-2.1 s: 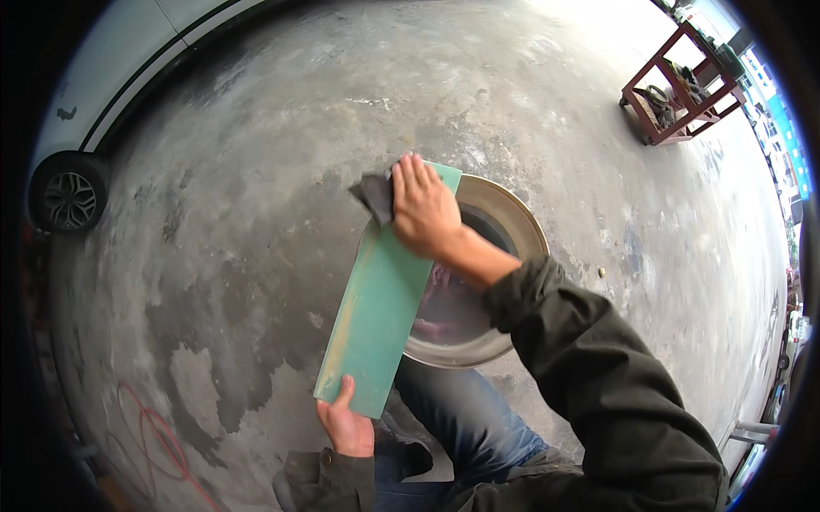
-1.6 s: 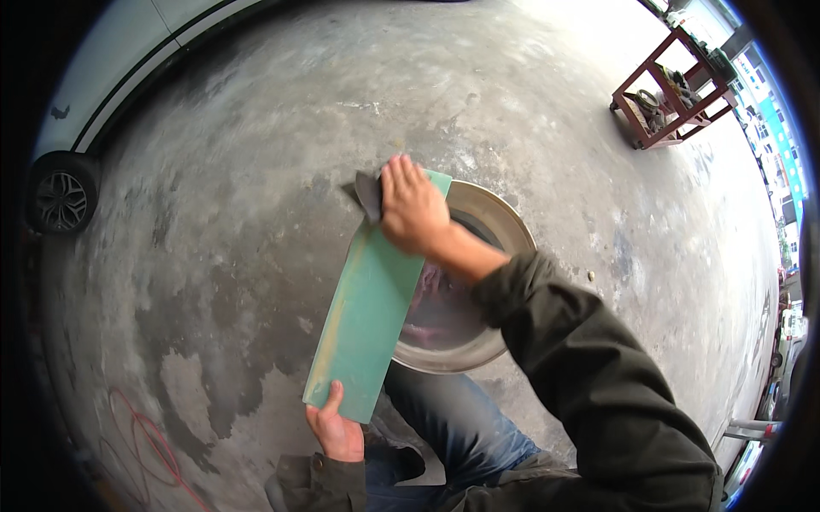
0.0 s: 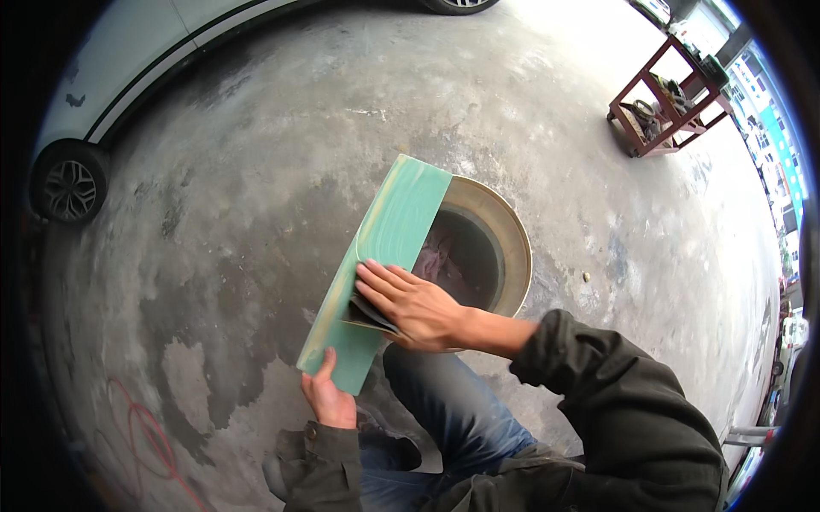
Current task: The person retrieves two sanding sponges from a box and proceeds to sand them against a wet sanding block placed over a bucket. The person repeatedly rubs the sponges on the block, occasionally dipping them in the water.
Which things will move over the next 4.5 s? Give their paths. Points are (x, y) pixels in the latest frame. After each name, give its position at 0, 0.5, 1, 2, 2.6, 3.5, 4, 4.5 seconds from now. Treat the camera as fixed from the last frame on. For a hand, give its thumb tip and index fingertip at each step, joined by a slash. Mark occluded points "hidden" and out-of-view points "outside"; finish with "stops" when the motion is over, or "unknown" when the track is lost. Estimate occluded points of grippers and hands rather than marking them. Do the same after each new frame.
long green panel: (375, 269) (383, 260) (384, 259) (383, 263) (378, 266) (379, 264) (377, 290) (377, 288)
folded dark gray sandpaper: (373, 311) (448, 283) (406, 206) (397, 217) (383, 242) (370, 214) (380, 236) (376, 210)
left hand: (327, 346)/(322, 334) (334, 323)/(334, 312) (339, 322)/(337, 311) (339, 324)/(336, 312) (333, 328)/(332, 316) (339, 328)/(337, 317) (330, 366)/(332, 350) (331, 363)/(331, 348)
right hand: (398, 305)/(376, 265) (461, 300)/(463, 296) (406, 231)/(407, 185) (405, 236)/(387, 200) (401, 244)/(381, 208) (382, 209)/(395, 166) (397, 238)/(396, 192) (393, 214)/(399, 172)

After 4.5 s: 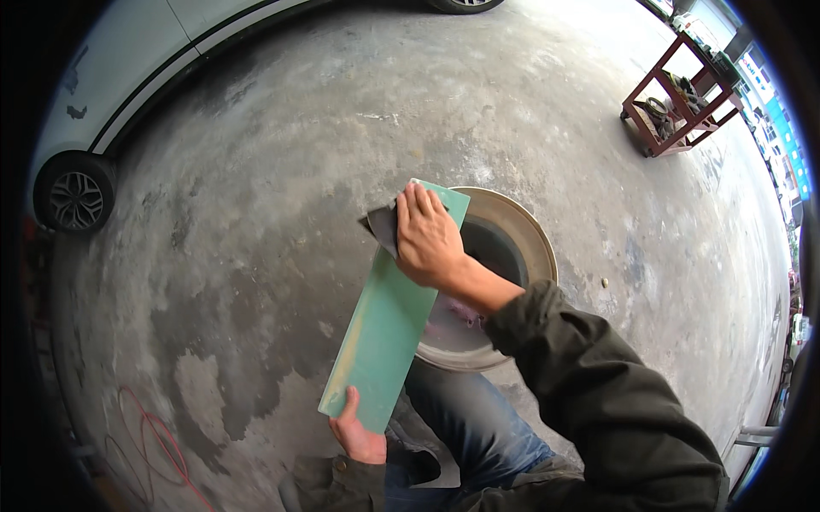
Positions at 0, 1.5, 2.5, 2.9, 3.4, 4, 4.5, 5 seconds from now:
folded dark gray sandpaper: (387, 227) (388, 277) (397, 237) (410, 225) (372, 334) (405, 219) (394, 232) (402, 216)
right hand: (405, 230)/(409, 186) (412, 266)/(390, 230) (408, 245)/(405, 205) (413, 239)/(407, 198) (390, 329)/(362, 283) (416, 239)/(402, 195) (407, 237)/(404, 191) (404, 227)/(409, 182)

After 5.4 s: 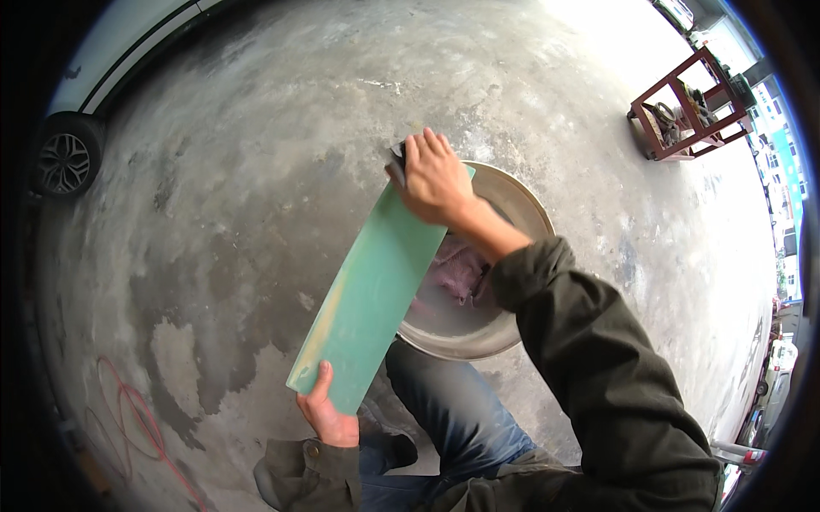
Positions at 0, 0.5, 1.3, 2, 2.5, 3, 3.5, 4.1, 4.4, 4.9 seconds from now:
folded dark gray sandpaper: (400, 168) (383, 196) (393, 178) (392, 164) (343, 307) (425, 206) (446, 207) (357, 291) (336, 317) (396, 150)
left hand: (321, 364)/(317, 347) (320, 359)/(317, 343) (316, 359)/(314, 341) (320, 357)/(315, 340) (317, 360)/(313, 344) (312, 358)/(311, 341) (310, 355)/(313, 337) (317, 357)/(313, 339) (315, 354)/(314, 338) (295, 372)/(288, 338)
right hand: (396, 179)/(409, 144) (377, 230)/(388, 166) (403, 196)/(406, 150) (393, 184)/(404, 147) (360, 297)/(338, 239) (416, 234)/(424, 173) (436, 227)/(448, 180) (373, 293)/(346, 245) (363, 286)/(337, 243) (405, 173)/(396, 138)

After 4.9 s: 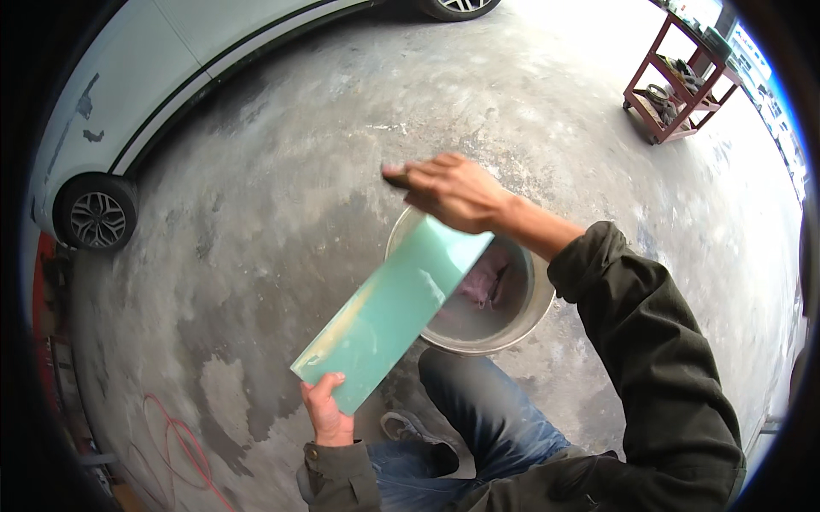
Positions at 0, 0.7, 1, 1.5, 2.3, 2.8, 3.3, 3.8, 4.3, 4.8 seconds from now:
long green panel: (393, 301) (351, 246) (400, 260) (407, 273) (419, 288) (421, 287) (420, 286) stops
folded dark gray sandpaper: (400, 180) (457, 208) (451, 255) (448, 268) (402, 249) (404, 199) (422, 194) (421, 227) (428, 226) (401, 246)
left hand: (335, 372)/(328, 345) (383, 298)/(367, 276) (393, 302)/(389, 286) (387, 302)/(372, 304) (395, 322)/(382, 326) stops
right hand: (409, 198)/(399, 171) (449, 218)/(458, 237) (451, 269)/(463, 260) (448, 282)/(462, 288) (395, 267)/(394, 210) (404, 219)/(415, 176) (427, 210)/(432, 172) (438, 231)/(437, 191) (444, 231)/(443, 190) (417, 250)/(414, 198)

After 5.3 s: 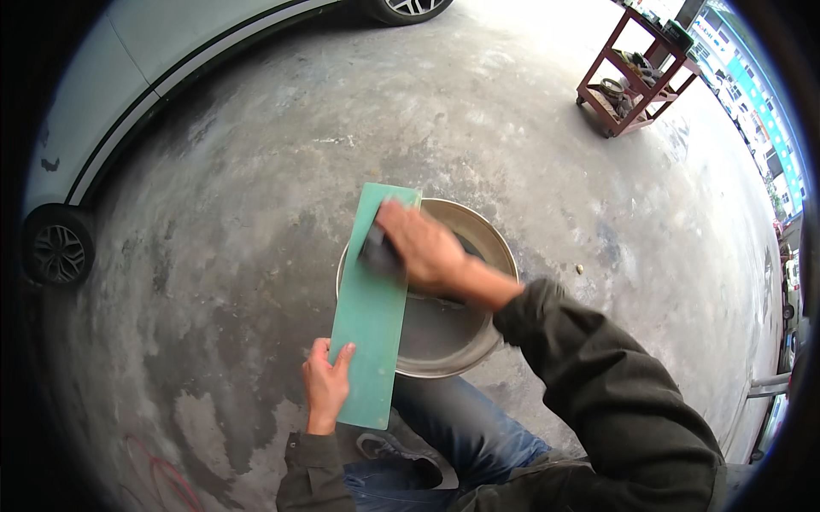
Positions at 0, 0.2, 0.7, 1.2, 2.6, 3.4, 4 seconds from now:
folded dark gray sandpaper: (381, 251) (350, 276) (345, 234) (385, 259) (395, 217) (365, 309) (377, 299)
left hand: (352, 342)/(340, 347) (352, 342)/(340, 347) (356, 340)/(344, 346) (352, 340)/(341, 345) (350, 341)/(338, 346) (342, 339)/(329, 344) (351, 310)/(356, 318)
right hand: (393, 264)/(380, 220) (373, 263)/(362, 220) (365, 250)/(356, 208) (398, 268)/(387, 225) (404, 239)/(406, 194) (374, 311)/(361, 267) (412, 310)/(375, 304)

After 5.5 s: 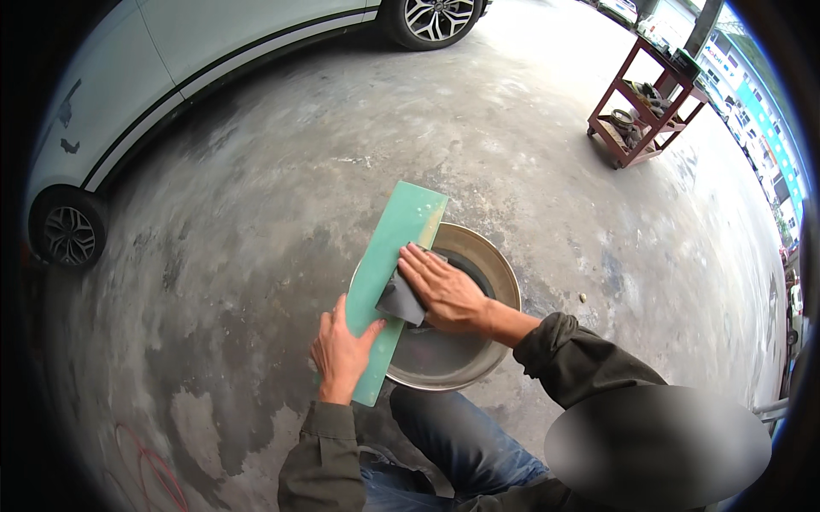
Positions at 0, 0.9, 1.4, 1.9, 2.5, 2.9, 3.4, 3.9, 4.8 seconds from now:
long green panel: (387, 288) (387, 290) (386, 291) (385, 286) (385, 282) (386, 284) (383, 285) (370, 310) (374, 311)
folded dark gray sandpaper: (405, 294) (403, 285) (405, 289) (433, 243) (412, 305) (433, 256) (426, 269) (372, 290) (377, 289)
left hand: (380, 325)/(343, 298) (380, 325)/(343, 299) (381, 327)/(344, 300) (379, 317)/(342, 288) (380, 318)/(342, 288) (380, 318)/(343, 288) (378, 319)/(339, 290) (375, 348)/(353, 342) (380, 350)/(361, 344)
right hand: (425, 300)/(406, 257) (421, 296)/(408, 253) (420, 298)/(410, 252) (452, 253)/(440, 212) (435, 305)/(410, 274) (445, 266)/(429, 230) (444, 277)/(420, 246) (384, 310)/(384, 253) (394, 314)/(382, 261)

